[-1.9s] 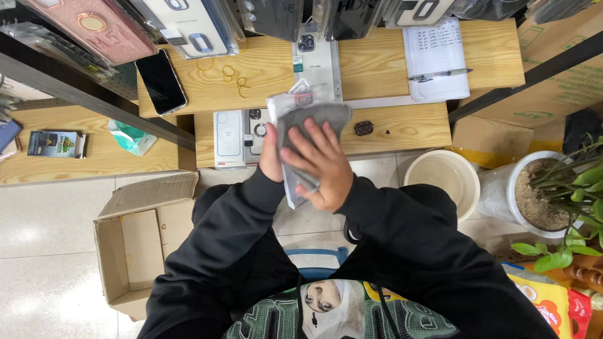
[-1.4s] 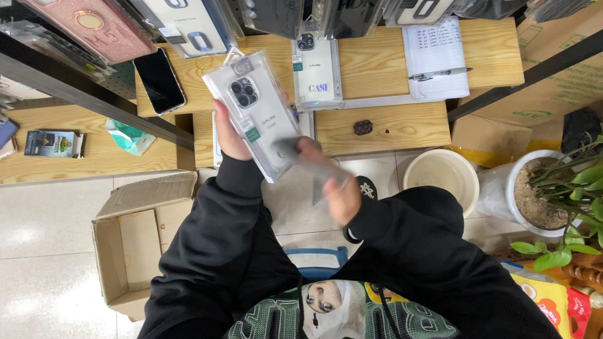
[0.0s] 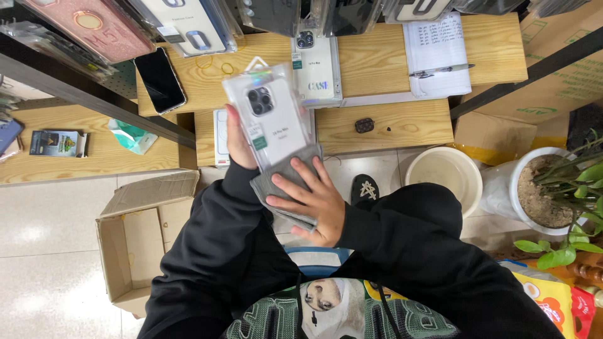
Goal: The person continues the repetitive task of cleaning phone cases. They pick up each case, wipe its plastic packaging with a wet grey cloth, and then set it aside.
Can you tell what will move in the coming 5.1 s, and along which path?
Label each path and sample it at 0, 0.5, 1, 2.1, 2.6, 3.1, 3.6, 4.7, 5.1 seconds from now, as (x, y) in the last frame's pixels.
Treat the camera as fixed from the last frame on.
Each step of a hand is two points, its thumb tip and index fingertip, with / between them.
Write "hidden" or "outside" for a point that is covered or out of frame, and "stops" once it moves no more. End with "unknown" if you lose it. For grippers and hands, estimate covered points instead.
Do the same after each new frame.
grey cleaning cloth: (287, 186) (328, 121) (311, 149) (365, 124) (330, 172) (360, 139) (342, 147) (343, 135) (331, 130)
phone case in clear packaging: (271, 124) (315, 152) (306, 149) (318, 147) (280, 128) (288, 132) (304, 148) (277, 118) (313, 140)
left hand: (226, 110)/(280, 91) (305, 131)/(326, 122) (277, 125)/(313, 121) (290, 120)/(301, 100) (243, 112)/(258, 94) (257, 107)/(272, 90) (268, 117)/(280, 98) (280, 123)/(261, 76) (332, 154)/(306, 103)
right hand: (291, 237)/(265, 206) (330, 176)/(312, 121) (299, 197)/(282, 160) (383, 142)/(355, 97) (348, 196)/(317, 157) (389, 141)/(371, 111) (350, 174)/(334, 132) (368, 134)/(353, 126) (325, 165)/(321, 123)

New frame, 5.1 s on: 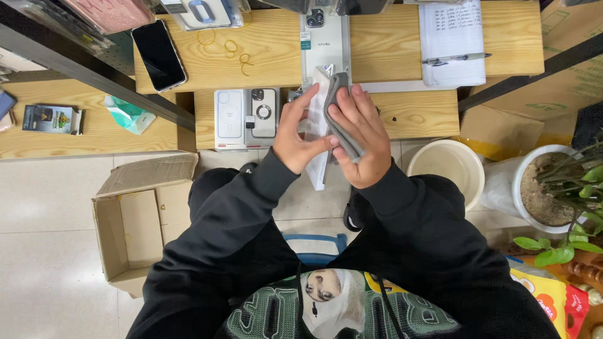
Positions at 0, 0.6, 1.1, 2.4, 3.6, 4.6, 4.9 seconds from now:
grey cleaning cloth: (341, 118) (313, 143) (310, 180) (294, 162) (312, 128) (318, 144) (322, 140)
phone case in clear packaging: (319, 128) (297, 107) (258, 95) (247, 93) (255, 104) (241, 100) (256, 101)
left hand: (338, 143)/(314, 88) (302, 112)/(278, 75) (244, 82)/(240, 69) (224, 76)/(238, 77) (209, 92)/(240, 88) (192, 104)/(227, 74) (203, 94)/(242, 74)
right hand: (332, 155)/(330, 110) (314, 174)/(303, 139) (313, 189)/(292, 179) (297, 188)/(285, 172) (309, 150)/(303, 125) (334, 141)/(348, 168) (341, 140)/(354, 167)

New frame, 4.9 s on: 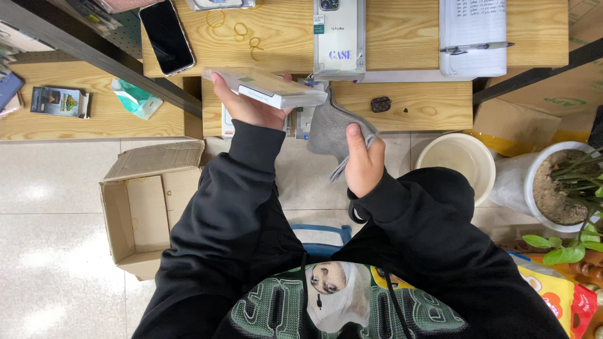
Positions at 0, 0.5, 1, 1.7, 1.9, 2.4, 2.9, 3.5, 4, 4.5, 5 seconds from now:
grey cleaning cloth: (334, 130) (360, 116) (330, 112) (332, 142) (323, 158) (351, 128) (325, 156) (361, 117) (371, 110) (353, 114) (345, 109)
phone case in clear packaging: (267, 88) (272, 90) (268, 97) (243, 92) (248, 102) (296, 155) (264, 128) (286, 88) (293, 68) (286, 98) (327, 146)
left hand: (213, 79)/(253, 59) (222, 76)/(252, 63) (222, 86)/(261, 62) (201, 115)/(218, 57) (224, 153)/(197, 71) (300, 214)/(280, 110) (296, 179)/(229, 101) (243, 124)/(241, 78) (256, 73)/(241, 51) (281, 103)/(270, 49) (314, 110)/(334, 79)
right hand: (354, 130)/(366, 158) (364, 143)/(368, 111) (329, 132)/(331, 104) (349, 136)/(333, 126) (345, 158)/(315, 163) (370, 127)/(334, 111) (340, 141)/(319, 129) (351, 120)/(358, 102) (350, 117)/(363, 97) (388, 94)/(387, 107) (335, 158)/(335, 95)

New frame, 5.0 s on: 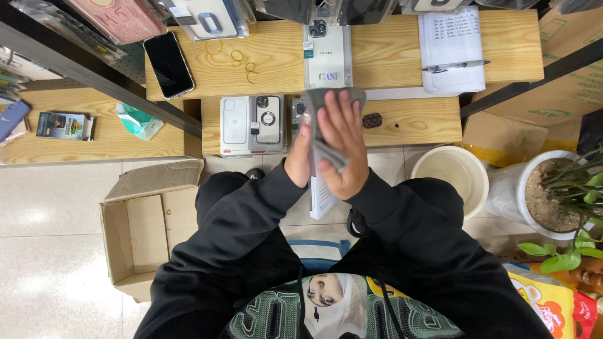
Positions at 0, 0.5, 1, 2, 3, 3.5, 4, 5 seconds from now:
grey cleaning cloth: (332, 122) (305, 161) (342, 139) (292, 180) (315, 136) (297, 168) (356, 124) (344, 127)
phone case in clear packaging: (318, 158) (297, 132) (289, 123) (278, 120) (300, 145) (254, 115) (316, 139) (302, 140)
left hand: (305, 125)/(324, 96) (252, 97)/(292, 77) (264, 114)/(264, 70) (229, 93)/(260, 67) (256, 113)/(286, 77) (195, 89)/(237, 66) (295, 151)/(305, 92) (261, 124)/(277, 81)
right hand: (324, 169)/(322, 110) (302, 211)/(281, 172) (377, 143)/(359, 136) (299, 231)/(271, 202) (305, 186)/(294, 145) (303, 211)/(283, 177) (377, 136)/(353, 93) (357, 147)/(334, 110)

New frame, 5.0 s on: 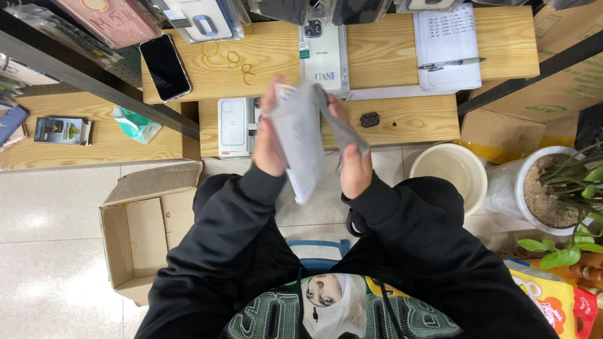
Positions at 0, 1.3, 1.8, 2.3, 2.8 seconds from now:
grey cleaning cloth: (341, 127) (327, 158) (321, 159) (337, 144) (339, 160)
phone case in clear packaging: (300, 141) (263, 109) (273, 120) (265, 110) (291, 98)
left hand: (259, 126)/(274, 83) (248, 109)/(223, 61) (247, 124)/(224, 71) (246, 114)/(209, 68) (257, 92)/(247, 75)
right hand: (354, 147)/(331, 111) (349, 157)/(352, 175) (316, 170)/(314, 142) (355, 137)/(352, 152) (328, 146)/(333, 146)

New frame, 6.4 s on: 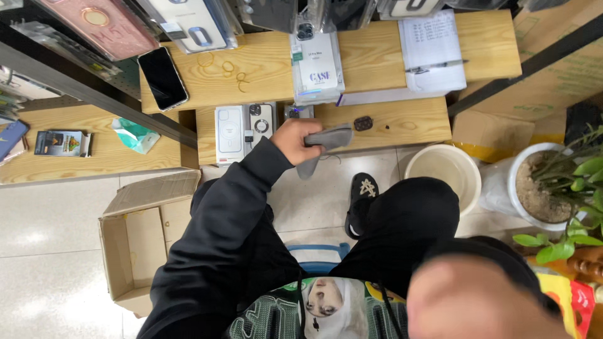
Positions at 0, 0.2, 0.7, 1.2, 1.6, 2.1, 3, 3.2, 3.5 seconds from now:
grey cleaning cloth: (322, 146) (324, 145) (346, 119) (379, 112) (368, 118) (416, 101) (368, 99) (362, 94) (365, 85)
phone case in clear packaging: (300, 115) (300, 115) (300, 115) (300, 115) (323, 107) (397, 125) (335, 43) (334, 65) (321, 87)
left hand: (323, 154)/(315, 149) (319, 150)/(314, 145) (312, 126)/(308, 122) (328, 157)/(304, 137) (327, 158)/(298, 134) (367, 195)/(340, 151) (302, 122)/(317, 99) (295, 127)/(323, 112) (289, 136)/(318, 124)
right hand: (459, 335)/(447, 335) (374, 112)/(371, 111) (354, 117)/(357, 120) (395, 97)/(392, 102) (377, 101)/(381, 113) (427, 87)/(429, 99) (360, 108)/(355, 123) (363, 114)/(357, 122) (364, 118)/(362, 106)

